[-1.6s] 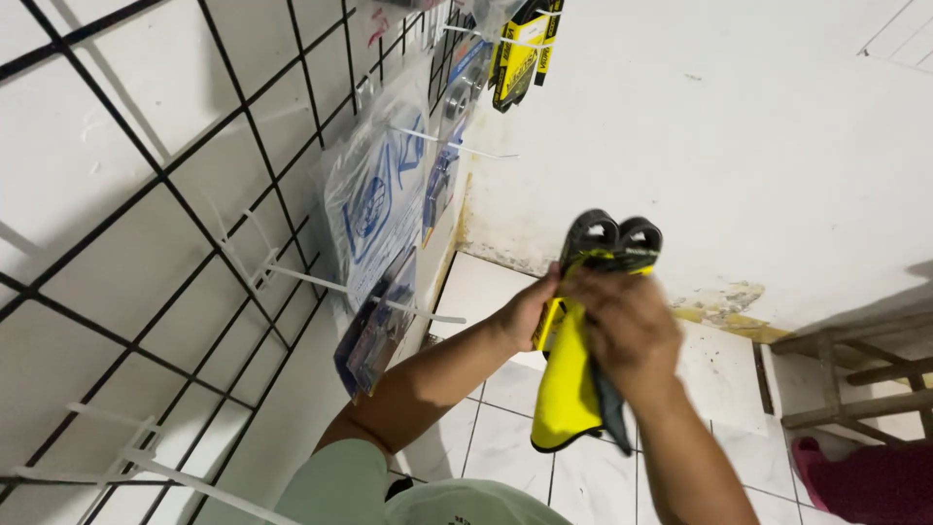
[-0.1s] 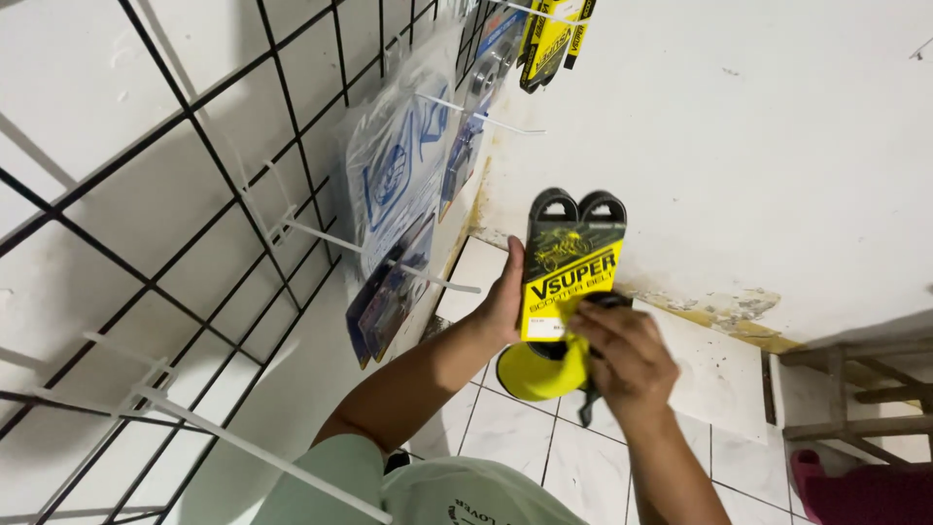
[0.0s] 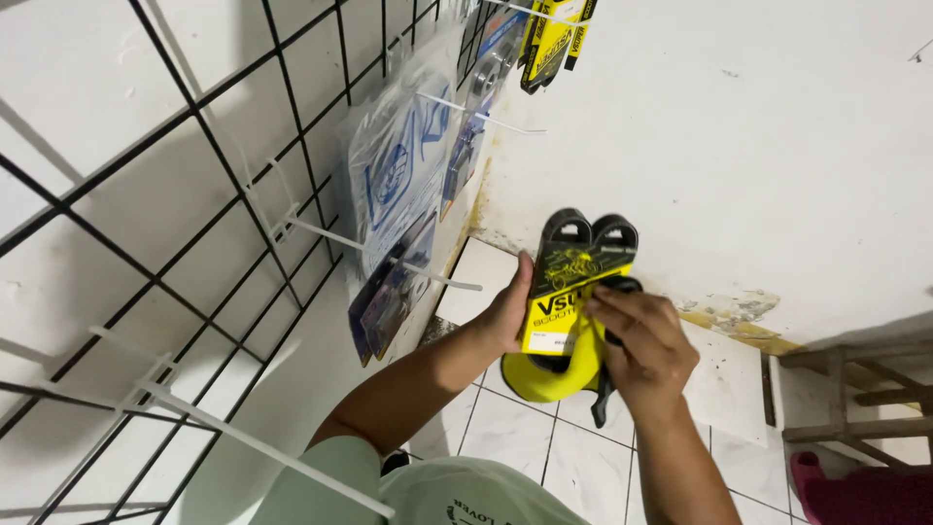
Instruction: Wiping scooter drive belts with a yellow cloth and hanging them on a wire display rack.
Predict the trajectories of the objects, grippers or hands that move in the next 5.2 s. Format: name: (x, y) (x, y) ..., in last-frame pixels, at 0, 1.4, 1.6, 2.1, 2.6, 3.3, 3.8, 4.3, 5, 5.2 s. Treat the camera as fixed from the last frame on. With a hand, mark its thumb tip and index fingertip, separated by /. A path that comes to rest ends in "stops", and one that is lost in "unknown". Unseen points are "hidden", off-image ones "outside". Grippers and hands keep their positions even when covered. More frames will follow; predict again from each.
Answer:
yellow cloth with dark edging: (566, 365) (554, 205) (656, 123) stops
scooter belt in yellow-black sleeve: (579, 289) (481, 350) (501, 357) (590, 357) (657, 325) (746, 168) (665, 61) outside outside outside
left hand: (522, 255)/(590, 270) (420, 319)/(507, 316) (448, 339)/(494, 346) (554, 355)/(587, 314) (614, 382)/(627, 333) (684, 257)/(722, 195) (635, 172)/(648, 104) (652, 113)/(660, 30) outside outside
right hand: (598, 317)/(588, 307) (546, 296)/(521, 288) (539, 376)/(521, 355) (594, 397)/(593, 359) (649, 371)/(653, 338) (706, 244)/(701, 206) (634, 150)/(632, 110) (609, 66)/(600, 25) outside outside

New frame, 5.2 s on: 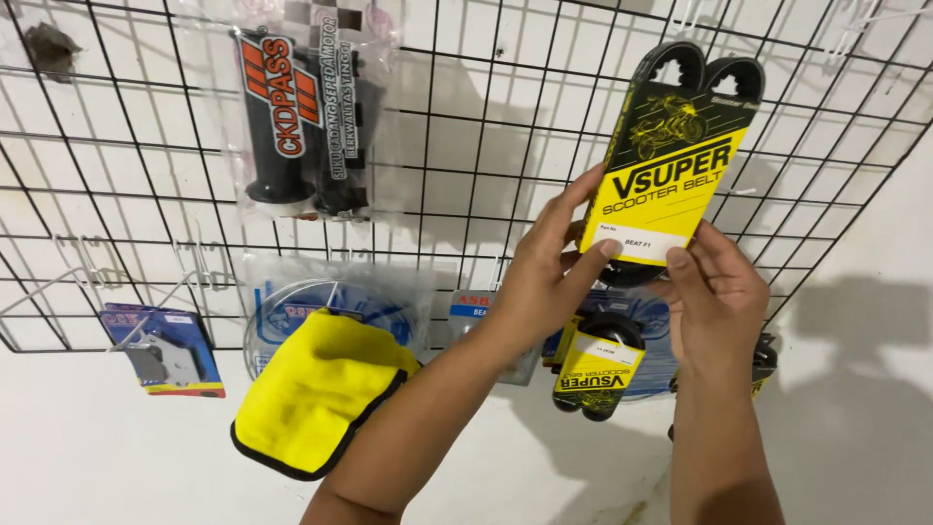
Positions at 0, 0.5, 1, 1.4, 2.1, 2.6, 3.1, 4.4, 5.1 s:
scooter belt in yellow-black sleeve: (671, 163) (776, 210) (726, 249) (814, 91) (840, 22) (800, 25) (763, 27) (751, 27) (729, 29)
left hand: (608, 252)/(600, 170) (675, 301)/(693, 213) (658, 317)/(664, 248) (721, 199)/(738, 78) (748, 145)/(774, 10) (719, 141)/(732, 22) (693, 144)/(708, 32) (713, 120)/(723, 23) (667, 103)/(655, 21)
right hand: (675, 255)/(689, 218) (757, 301)/(774, 272) (719, 319)/(732, 293) (819, 184)/(824, 144) (859, 131)/(872, 86) (811, 131)/(824, 96) (772, 135)/(788, 99) (773, 123)/(786, 95) (874, 124)/(876, 98)

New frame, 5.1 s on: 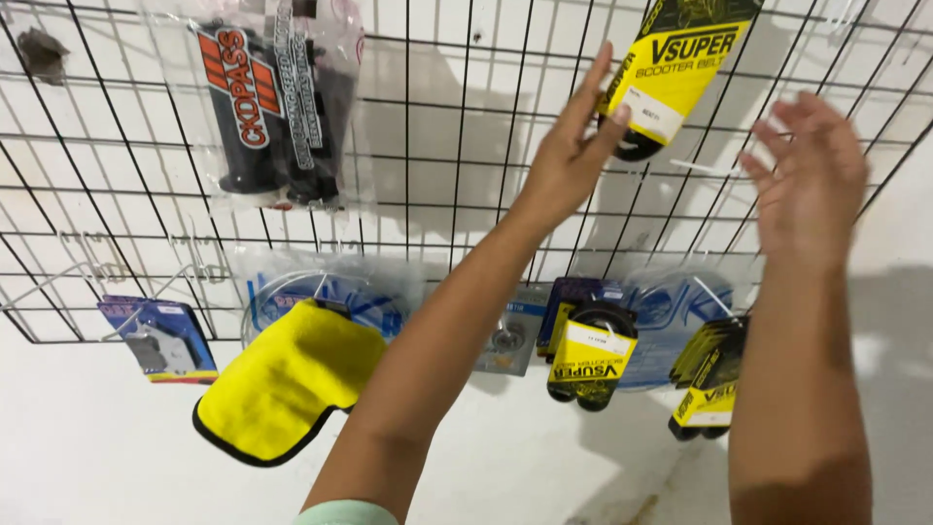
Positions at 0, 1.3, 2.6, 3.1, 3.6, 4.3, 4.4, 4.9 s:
yellow cloth with dark edging: (289, 379) (289, 379) (372, 309) hidden hidden (290, 493) (282, 478) (275, 480)
scooter belt in yellow-black sleeve: (679, 58) (652, 145) hidden hidden hidden hidden hidden hidden
scooter belt in yellow-black sleeve: (711, 391) (767, 337) outside outside outside outside outside outside
left hand: (621, 114)/(602, 46) outside outside/(498, 517) outside/(480, 519) (415, 488)/(467, 524) (395, 472)/(447, 524) (403, 480)/outside (376, 462)/(433, 521)
right hand: (805, 120)/(805, 99) (725, 365)/(798, 329) (581, 440)/(562, 418) unknown

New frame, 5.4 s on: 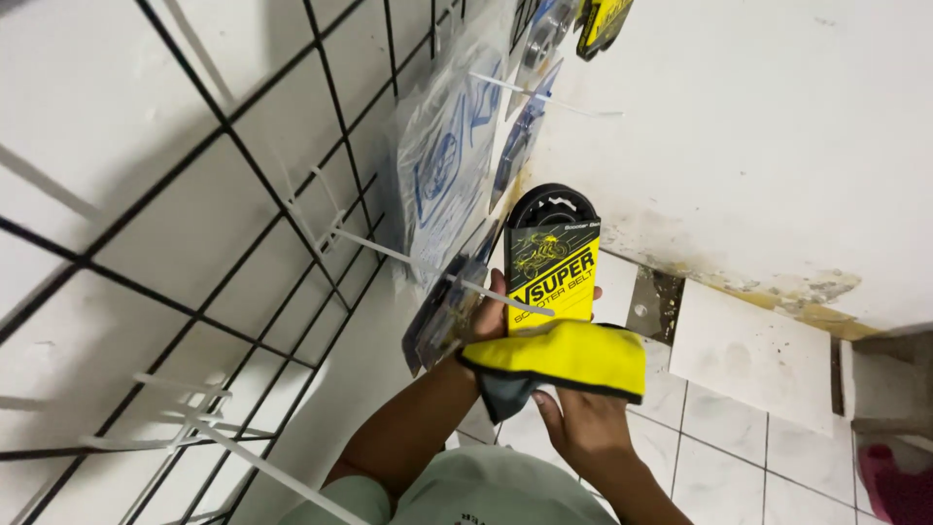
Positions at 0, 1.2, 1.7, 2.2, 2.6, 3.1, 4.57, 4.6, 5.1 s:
yellow cloth with dark edging: (557, 365) (630, 376) (675, 376) (643, 372) (604, 381) (577, 392) (600, 324) (594, 331) (610, 324)
scooter belt in yellow-black sleeve: (553, 270) (589, 309) (583, 322) (585, 366) (573, 348) (565, 334) (563, 340) (560, 337) (568, 350)
left hand: (494, 273)/(556, 271) (537, 308)/(584, 311) (527, 305)/(571, 326) (540, 334)/(577, 359) (519, 325)/(566, 350) (511, 319)/(560, 339) (520, 326)/(566, 333) (516, 321)/(564, 332) (525, 331)/(571, 350)
right hand: (532, 400)/(545, 364) (573, 398)/(600, 359) (631, 398)/(625, 373) (636, 380)/(634, 349) (610, 396)/(600, 375) (589, 403)/(577, 384) (586, 370)/(580, 341) (578, 378)/(573, 353) (592, 369)/(591, 343)

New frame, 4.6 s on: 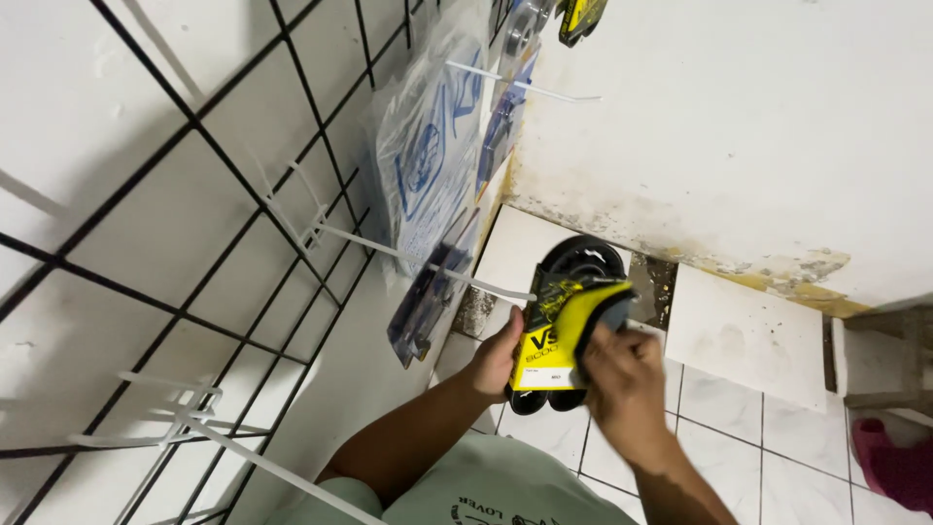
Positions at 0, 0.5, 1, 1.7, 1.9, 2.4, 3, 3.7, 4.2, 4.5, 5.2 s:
yellow cloth with dark edging: (592, 321) (608, 314) (606, 321) (602, 316) (561, 359) (585, 326) (589, 326) (557, 354) (589, 315) (568, 355) (591, 357)
scooter belt in yellow-black sleeve: (558, 327) (566, 340) (563, 337) (564, 333) (560, 292) (568, 316) (578, 301) (559, 293) (575, 296) (559, 282) (556, 281)
left hand: (515, 311)/(563, 322) (524, 321)/(569, 339) (524, 322)/(568, 337) (529, 317)/(569, 329) (511, 293)/(560, 319) (524, 309)/(574, 321) (529, 307)/(575, 313) (504, 299)/(538, 307) (522, 306)/(560, 321) (504, 279)/(556, 285) (505, 282)/(566, 281)
right hand: (576, 368)/(571, 342) (590, 358)/(589, 332) (583, 356)/(582, 333) (590, 358)/(577, 336) (546, 392)/(540, 372) (573, 368)/(562, 350) (570, 369)/(558, 352) (532, 386)/(527, 373) (559, 350)/(548, 333) (558, 385)/(553, 365) (591, 383)/(585, 358)

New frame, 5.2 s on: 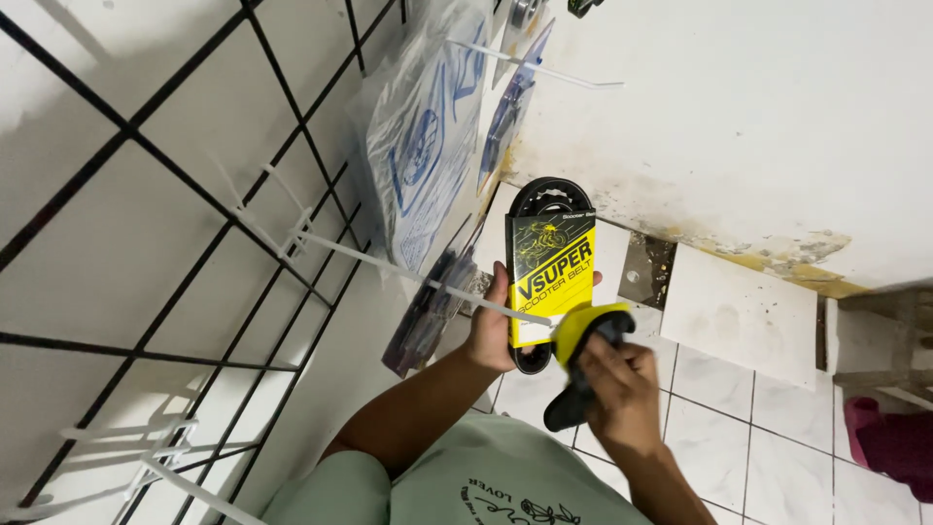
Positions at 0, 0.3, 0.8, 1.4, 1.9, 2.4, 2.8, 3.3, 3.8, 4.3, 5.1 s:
yellow cloth with dark edging: (586, 350) (614, 364) (607, 374) (651, 320) (605, 380) (647, 354) (622, 341) (594, 377) (598, 327) (616, 286) (614, 270)
scooter belt in yellow-black sleeve: (551, 273) (552, 290) (566, 316) (572, 324) (567, 263) (584, 324) (568, 311) (590, 277) (611, 243) (621, 240) (617, 232)
left hand: (497, 273)/(561, 273) (492, 278)/(571, 269) (507, 299)/(550, 305) (515, 305)/(548, 313) (508, 257)/(547, 274) (529, 296)/(563, 314) (513, 292)/(543, 300) (534, 268)/(554, 242) (597, 236)/(594, 193) (582, 241)/(623, 243) (575, 223)/(612, 240)
right hand: (585, 376)/(579, 352) (626, 369)/(617, 338) (599, 390)/(595, 374) (645, 340)/(622, 333) (605, 395)/(595, 374) (639, 379)/(625, 358) (623, 357)/(603, 346) (610, 357)/(615, 333) (585, 346)/(586, 327) (578, 308)/(592, 266) (573, 284)/(587, 244)

